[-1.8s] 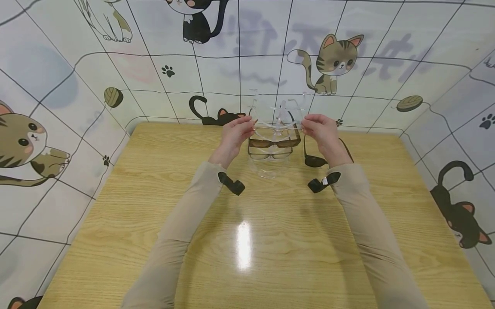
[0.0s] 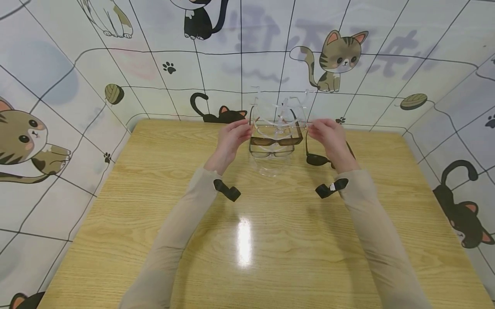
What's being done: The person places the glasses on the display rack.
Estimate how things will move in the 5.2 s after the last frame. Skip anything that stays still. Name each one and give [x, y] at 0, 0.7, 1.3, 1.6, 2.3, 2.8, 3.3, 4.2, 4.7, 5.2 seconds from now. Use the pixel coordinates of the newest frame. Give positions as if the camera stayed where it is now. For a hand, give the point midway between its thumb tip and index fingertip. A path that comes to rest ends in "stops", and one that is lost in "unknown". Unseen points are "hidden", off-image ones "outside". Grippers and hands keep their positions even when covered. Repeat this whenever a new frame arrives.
black sunglasses: [326, 159] [326, 159] [326, 159] [326, 159] [326, 159] [326, 159] [326, 159] [334, 161] [338, 165] [341, 170]
left hand: [253, 123] [266, 141] [282, 149] [293, 155] [310, 161] [314, 159] [313, 156] [314, 153] [317, 156] [318, 159]
right hand: [316, 122] [331, 137] [344, 147] [353, 153] [362, 159] [366, 159] [363, 158] [363, 158] [368, 161] [372, 165]

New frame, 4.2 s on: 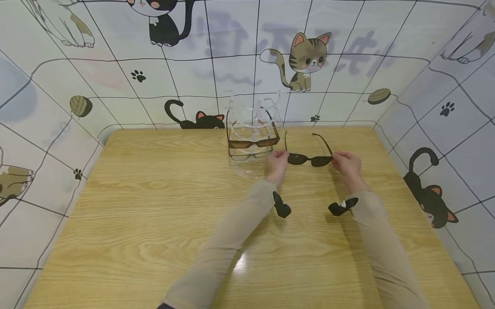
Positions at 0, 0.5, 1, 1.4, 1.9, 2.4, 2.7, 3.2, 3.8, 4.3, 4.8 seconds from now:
black sunglasses: [309, 159] [313, 162] [315, 166] [319, 165] [322, 161] [325, 154] [327, 150] [324, 139] [296, 122] [267, 114] [258, 112]
left hand: [291, 152] [294, 154] [294, 157] [297, 155] [299, 150] [301, 142] [302, 136] [295, 126] [266, 109] [237, 101] [228, 100]
right hand: [336, 153] [341, 156] [345, 160] [349, 160] [354, 156] [361, 149] [365, 143] [363, 131] [334, 111] [304, 102] [293, 100]

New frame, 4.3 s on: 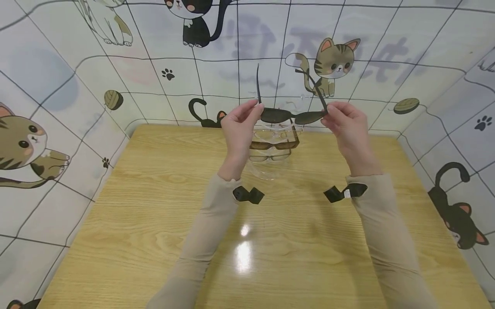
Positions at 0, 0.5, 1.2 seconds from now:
black sunglasses: [293, 116] [283, 113] [283, 116]
right hand: [330, 106] [318, 104] [317, 107]

